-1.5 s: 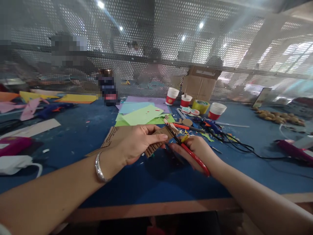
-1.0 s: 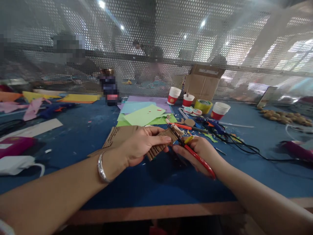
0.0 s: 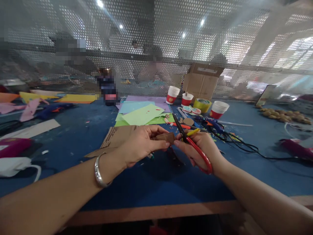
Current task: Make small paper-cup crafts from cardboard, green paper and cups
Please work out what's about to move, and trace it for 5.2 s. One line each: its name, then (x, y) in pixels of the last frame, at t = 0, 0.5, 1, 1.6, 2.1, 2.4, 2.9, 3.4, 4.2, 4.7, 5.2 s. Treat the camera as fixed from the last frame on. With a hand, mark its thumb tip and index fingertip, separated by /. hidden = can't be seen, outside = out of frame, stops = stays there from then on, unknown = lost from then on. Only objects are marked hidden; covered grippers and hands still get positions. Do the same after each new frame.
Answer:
red and yellow scissors: (190, 141) (192, 139) (190, 139) (187, 145) (187, 147) (189, 148) (187, 150) (188, 151) (187, 151) stops
corrugated cardboard strip: (163, 138) (161, 129) (155, 124) (161, 130) (161, 134) (162, 136) (161, 142) (163, 142) (162, 146) (161, 147) (157, 149)
left hand: (174, 145)/(172, 137) (168, 132)/(163, 131) (162, 122)/(154, 120) (168, 127)/(164, 126) (170, 129)/(167, 130) (170, 131)/(165, 132) (170, 135)/(165, 136) (171, 137)/(166, 137) (172, 139)/(167, 139) (173, 139)/(166, 140) (170, 143)/(165, 141)
right hand: (172, 144)/(177, 145) (174, 141)/(178, 145) (173, 142)/(179, 144) (169, 151)/(176, 144) (170, 151)/(178, 150) (171, 148)/(182, 152) (172, 148)/(178, 152) (173, 148)/(181, 154) stops

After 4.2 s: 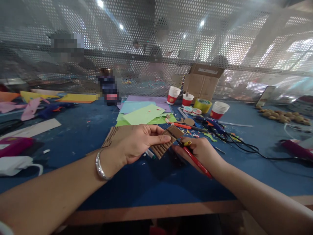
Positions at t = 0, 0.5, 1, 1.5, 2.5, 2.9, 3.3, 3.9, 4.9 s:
red and yellow scissors: (188, 150) (188, 151) (187, 152) (185, 155) (191, 142) (194, 139) (187, 142) (186, 146) (189, 151)
small cardboard square: hidden hidden hidden (170, 134) (166, 127) (164, 124) (166, 125) (167, 133) (169, 138)
left hand: (174, 138)/(169, 139) (175, 139)/(168, 140) (172, 142)/(166, 140) (169, 132)/(169, 132) (168, 126)/(162, 125) (165, 125)/(159, 124) (167, 127)/(159, 125) (171, 134)/(163, 131) (174, 137)/(166, 137)
right hand: (174, 149)/(183, 154) (175, 148)/(183, 155) (176, 148)/(183, 154) (175, 149)/(181, 154) (173, 142)/(187, 151) (180, 140)/(179, 142) (170, 147)/(177, 143) (169, 153)/(178, 149) (172, 148)/(178, 154)

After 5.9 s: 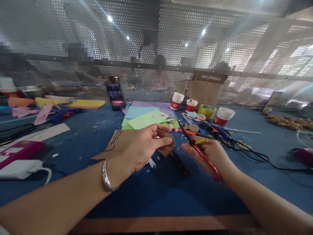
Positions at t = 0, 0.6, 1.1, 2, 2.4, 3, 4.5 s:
red and yellow scissors: (198, 148) (194, 151) (192, 153) (193, 153) (192, 153) stops
small cardboard square: (167, 137) (154, 131) (153, 134) (153, 136) (154, 133) (172, 149) (175, 150)
small white paper cup base: hidden (152, 137) (152, 137) (153, 136) (153, 133) (171, 148) (168, 150)
red and white paper cup base: hidden (152, 141) (152, 141) (153, 140) (154, 137) (171, 150) (172, 152)
left hand: (173, 139)/(170, 130) (159, 127)/(157, 125) (154, 132)/(155, 131) (156, 140)/(158, 124) (158, 139)/(158, 120) (180, 158)/(176, 140) (173, 162)/(180, 143)
right hand: (180, 147)/(189, 153) (192, 151)/(189, 146) (191, 151)/(188, 146) (192, 151)/(188, 146) (193, 152)/(191, 148) (177, 159)/(173, 143) (182, 156)/(180, 148)

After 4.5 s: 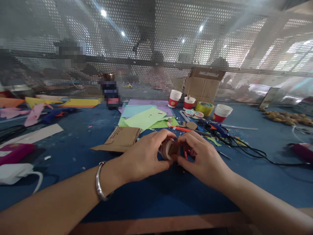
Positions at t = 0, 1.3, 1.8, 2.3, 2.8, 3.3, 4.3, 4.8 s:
small cardboard square: (173, 149) hidden hidden (172, 146) (149, 121) (156, 130) (171, 149) hidden
small white paper cup base: (166, 149) (156, 136) (150, 135) stops
red and white paper cup base: (170, 151) (176, 146) (145, 146) stops
left hand: (170, 162)/(177, 141) (163, 144)/(160, 129) (159, 135)/(158, 128) (177, 153)/(182, 144) (158, 121)/(155, 127) (178, 151)/(179, 159) (180, 151)/(173, 159) (179, 151)/(172, 164)
right hand: (179, 155)/(178, 147) (183, 152)/(185, 157) (178, 152)/(172, 149) (179, 149)/(176, 146) (184, 143)/(182, 144) (190, 151)/(189, 152) (185, 142)/(187, 144) (188, 141)/(190, 143)

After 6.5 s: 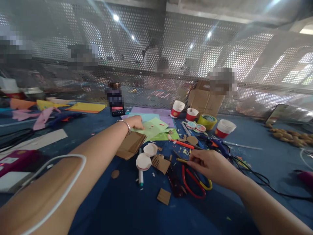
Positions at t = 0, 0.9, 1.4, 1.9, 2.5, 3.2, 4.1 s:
red and yellow scissors: (193, 174) (191, 175) (196, 165) (204, 148) (202, 152) (199, 164) (199, 165)
light green paper sheet: (152, 127) (155, 128) (149, 168) (156, 173) (148, 172) (147, 167) (146, 169)
left hand: (145, 125)/(144, 122) (154, 130)/(149, 115) (157, 163)/(165, 146) (161, 172)/(165, 157) (163, 149)/(164, 150) (159, 146)/(160, 148) (160, 147)/(160, 149)
right hand: (189, 161)/(192, 165) (193, 175)/(194, 175) (191, 164)/(190, 159) (190, 152)/(195, 144) (194, 159)/(194, 146) (185, 170)/(187, 158) (185, 170)/(186, 160)

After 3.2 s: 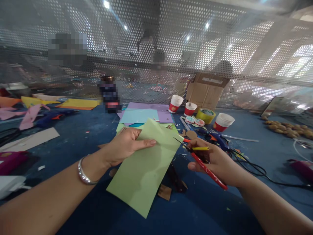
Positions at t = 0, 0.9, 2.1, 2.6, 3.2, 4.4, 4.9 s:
red and yellow scissors: (200, 159) (199, 160) (198, 163) (196, 162) (195, 162) (194, 165) (194, 165)
light green paper sheet: (147, 166) (146, 168) (144, 173) (143, 175) (142, 178) (144, 180) (147, 185)
right hand: (186, 165)/(188, 153) (186, 165)/(186, 155) (185, 167)/(187, 160) (184, 165)/(187, 158) (183, 166)/(187, 159) (182, 174)/(182, 163) unknown

